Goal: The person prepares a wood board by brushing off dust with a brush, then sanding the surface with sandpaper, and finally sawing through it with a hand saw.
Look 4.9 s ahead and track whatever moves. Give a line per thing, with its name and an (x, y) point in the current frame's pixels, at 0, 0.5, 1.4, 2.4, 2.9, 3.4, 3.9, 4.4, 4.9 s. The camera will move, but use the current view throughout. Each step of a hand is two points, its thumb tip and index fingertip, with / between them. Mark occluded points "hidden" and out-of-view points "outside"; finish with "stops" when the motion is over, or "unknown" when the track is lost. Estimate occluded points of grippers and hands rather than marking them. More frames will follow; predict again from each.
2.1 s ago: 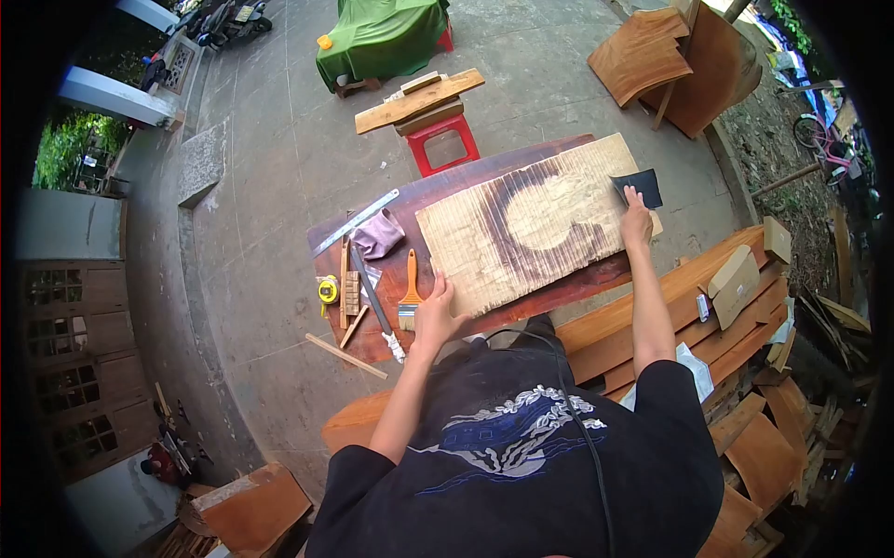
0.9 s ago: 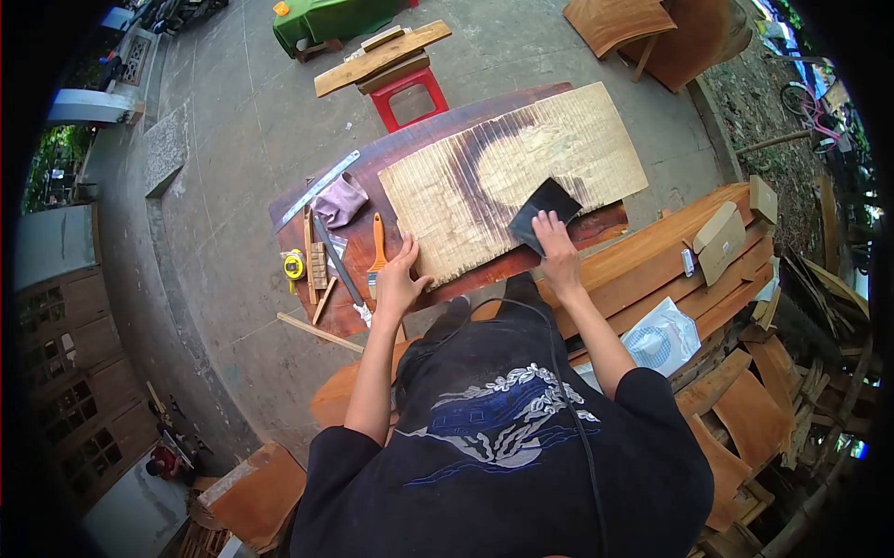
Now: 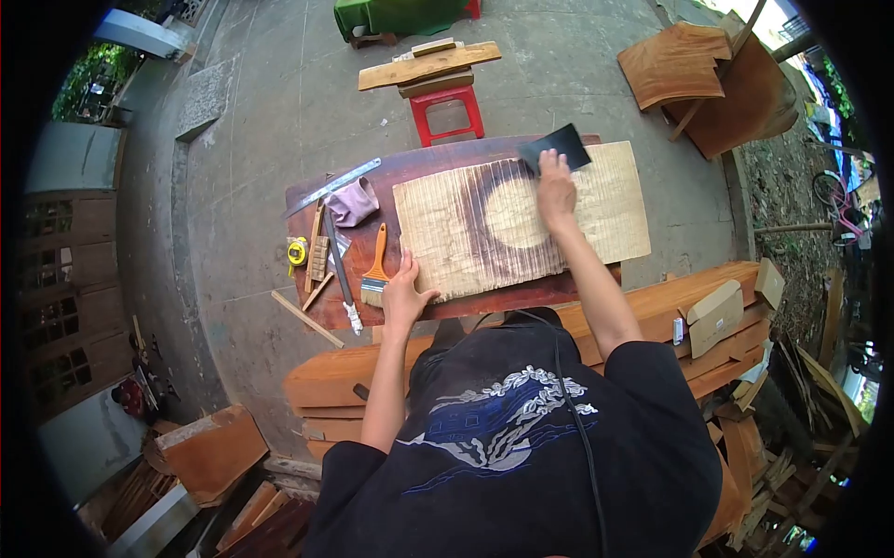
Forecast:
pale wood board with dark ring: (522, 220) (508, 221) (501, 226) (518, 225) (520, 221) (508, 225) (499, 226) (498, 230) (509, 228)
black sandpaper sheet: (555, 152) (617, 159) (434, 230) (533, 239) (432, 203) (470, 199) (453, 260) (514, 252) (576, 242)
left hand: (435, 293)/(413, 259) (434, 293)/(413, 262) (420, 290)/(412, 269) (426, 278)/(414, 262) (435, 279)/(415, 261) (410, 276)/(405, 258) (416, 288)/(400, 248) stops
right hand: (547, 171)/(547, 152) (605, 169)/(604, 155) (460, 250)/(438, 229) (550, 266)/(531, 244) (443, 228)/(431, 212) (481, 228)/(469, 204) (434, 277)/(429, 259) (508, 272)/(489, 249) (567, 259)/(554, 234)

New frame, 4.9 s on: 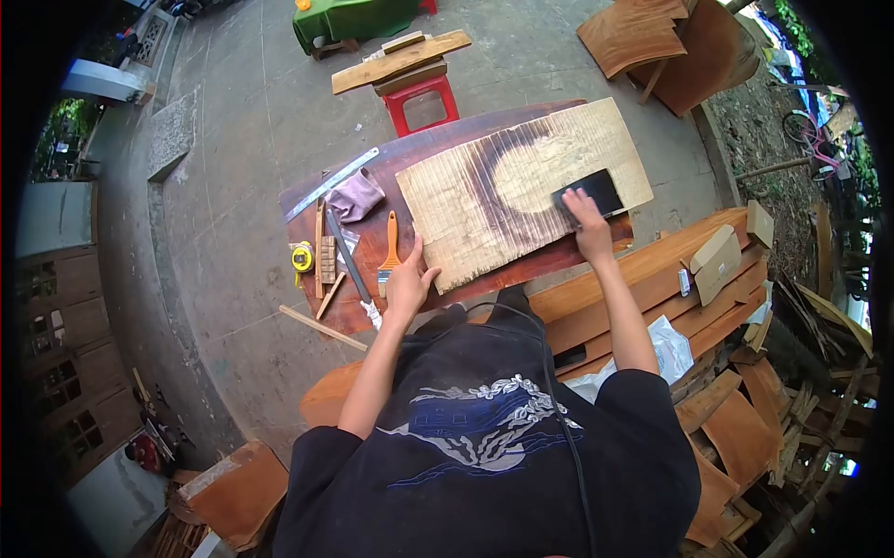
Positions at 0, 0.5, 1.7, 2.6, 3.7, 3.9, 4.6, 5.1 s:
black sandpaper sheet: (588, 198) (470, 193) (660, 179) (653, 184) (372, 243) stops
saw blade with white wrapped handle: (351, 266) (351, 266) (351, 266) (351, 266) (336, 272) (339, 244) (608, 179) (681, 190)
left hand: (438, 272)/(418, 235) (439, 273)/(418, 234) (445, 264)/(414, 271) (452, 275)/(427, 277) (364, 315)/(373, 318) (387, 289)/(393, 291) (566, 268)/(550, 247) (442, 287)/(416, 283)
right hand: (582, 217)/(566, 195) (484, 211)/(460, 200) (659, 184)/(663, 190) (636, 185)/(639, 178) (508, 229)/(505, 213) (504, 228)/(494, 220) (599, 228)/(579, 231) (667, 221)/(661, 230)

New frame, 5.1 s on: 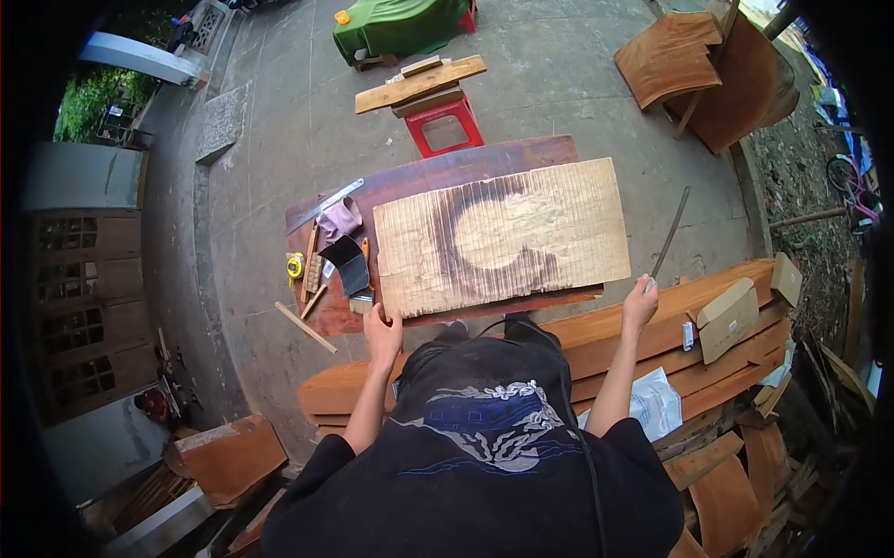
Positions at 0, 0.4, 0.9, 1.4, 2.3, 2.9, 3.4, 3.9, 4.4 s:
pale wood board with dark ring: (501, 237) (499, 238) (515, 245) (510, 222) (505, 212) (525, 186) (526, 206) (527, 211) (528, 214)
saw blade with white wrapped handle: (668, 240) (653, 221) (699, 197) (700, 114) (562, 155) (411, 199) (407, 219) stops
left hand: (397, 312)/(378, 304) (398, 305)/(379, 300) (369, 307)/(360, 303) (373, 292)/(347, 275) (374, 277)/(364, 258) (400, 237)/(385, 226) (408, 261)/(389, 254) (411, 263)/(394, 260) (408, 265)/(396, 262)
right hand: (644, 273)/(639, 282) (638, 260)/(632, 270) (681, 222)/(682, 232) (688, 179)/(687, 174) (562, 238)/(563, 224) (435, 270)/(439, 265) (431, 285)/(436, 279) stops

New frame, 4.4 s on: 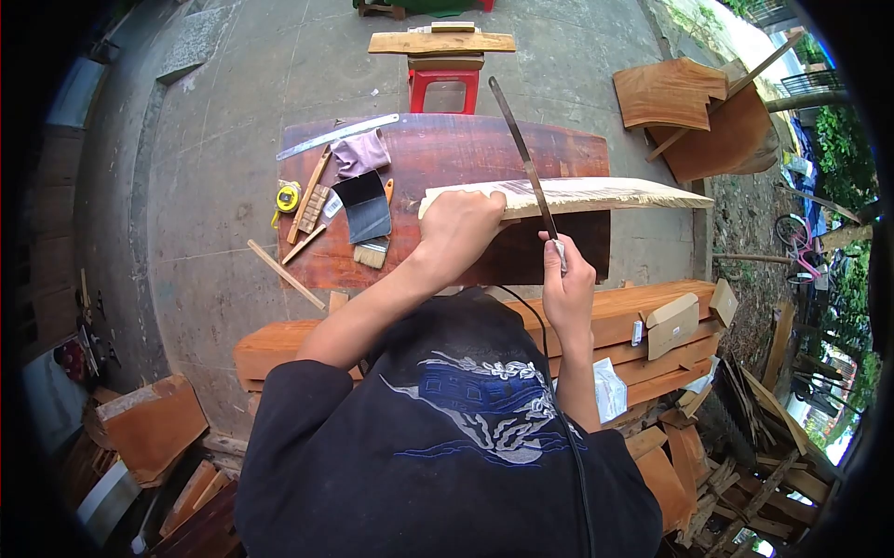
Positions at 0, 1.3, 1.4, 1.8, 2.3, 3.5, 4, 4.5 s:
pale wood board with dark ring: (566, 197) (560, 206) (557, 208) (554, 217) (550, 222) (550, 227) stops
saw blade with white wrapped handle: (531, 169) (521, 170) (526, 183) (532, 217) (540, 235) (537, 236) (538, 244) (538, 247)
left hand: (498, 217)/(483, 211) (487, 232)/(485, 225) (485, 234)/(485, 225) (484, 250)/(486, 239) (486, 259)/(492, 235) (486, 269)/(492, 245) stops
right hand: (549, 242)/(543, 239) (545, 253)/(539, 255) (548, 267)/(541, 271) (546, 297)/(542, 301) (536, 305)/(534, 314) (536, 315)/(530, 321) (538, 317)/(531, 325) (539, 324)/(531, 330)

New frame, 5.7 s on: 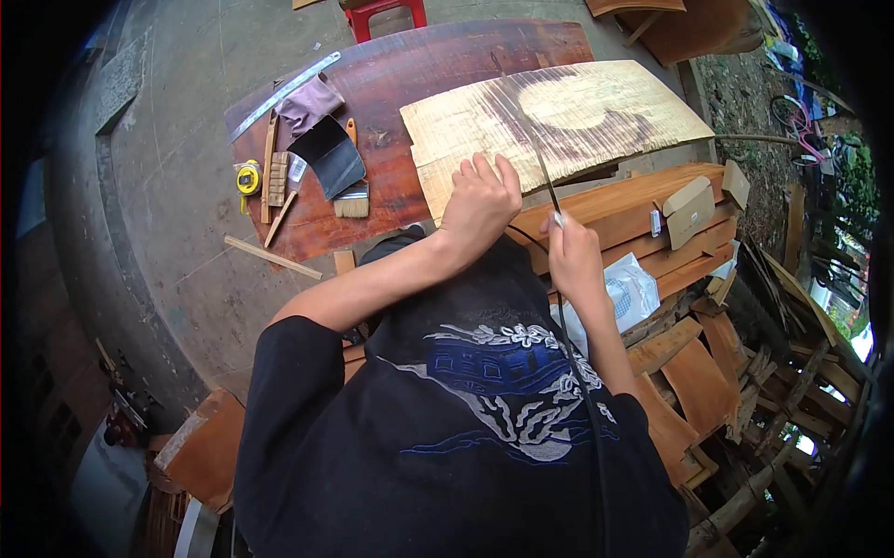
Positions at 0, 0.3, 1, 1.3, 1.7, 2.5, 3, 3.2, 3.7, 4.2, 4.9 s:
saw blade with white wrapped handle: (534, 142) (536, 140) (551, 151) (550, 150) (533, 153) (541, 147) (542, 139) (541, 127) (540, 140) (542, 124) (548, 134)
left hand: (488, 187)/(490, 157) (488, 183)/(490, 154) (497, 183)/(503, 151) (497, 185)/(500, 154) (493, 197)/(499, 164) (496, 194)/(499, 159) (495, 193)/(500, 157) (495, 192)/(498, 157) (496, 192)/(500, 158) (505, 191)/(508, 158) (507, 192)/(507, 168)
right hand: (554, 216)/(548, 227) (555, 217)/(549, 230) (570, 225)/(563, 240) (568, 230)/(561, 241) (556, 220)/(550, 235) (563, 219)/(556, 232) (561, 211)/(554, 224) (562, 206)/(555, 219) (562, 215)/(557, 229) (560, 199)/(554, 212) (568, 210)/(564, 228)

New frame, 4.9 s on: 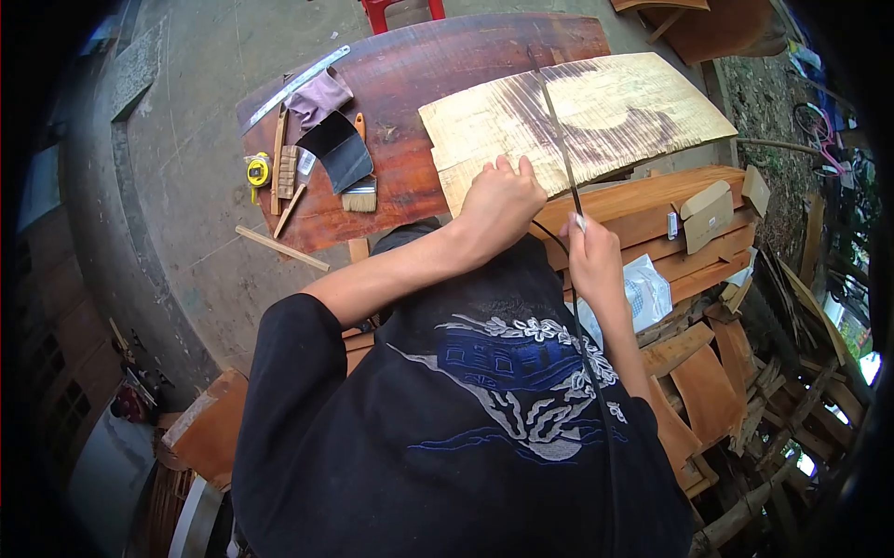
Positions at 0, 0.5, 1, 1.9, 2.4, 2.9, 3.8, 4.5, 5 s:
saw blade with white wrapped handle: (557, 135) (556, 131) (566, 175) (552, 156) (560, 150) (564, 158) (561, 162) (544, 126) (558, 148)
right hand: (575, 215)/(570, 233) (573, 216)/(568, 228) (581, 240)/(577, 248) (579, 230)/(573, 235) (580, 237)/(574, 243) (582, 239)/(577, 243) (580, 239)/(573, 249) (570, 198)/(565, 210) (578, 230)/(572, 244)

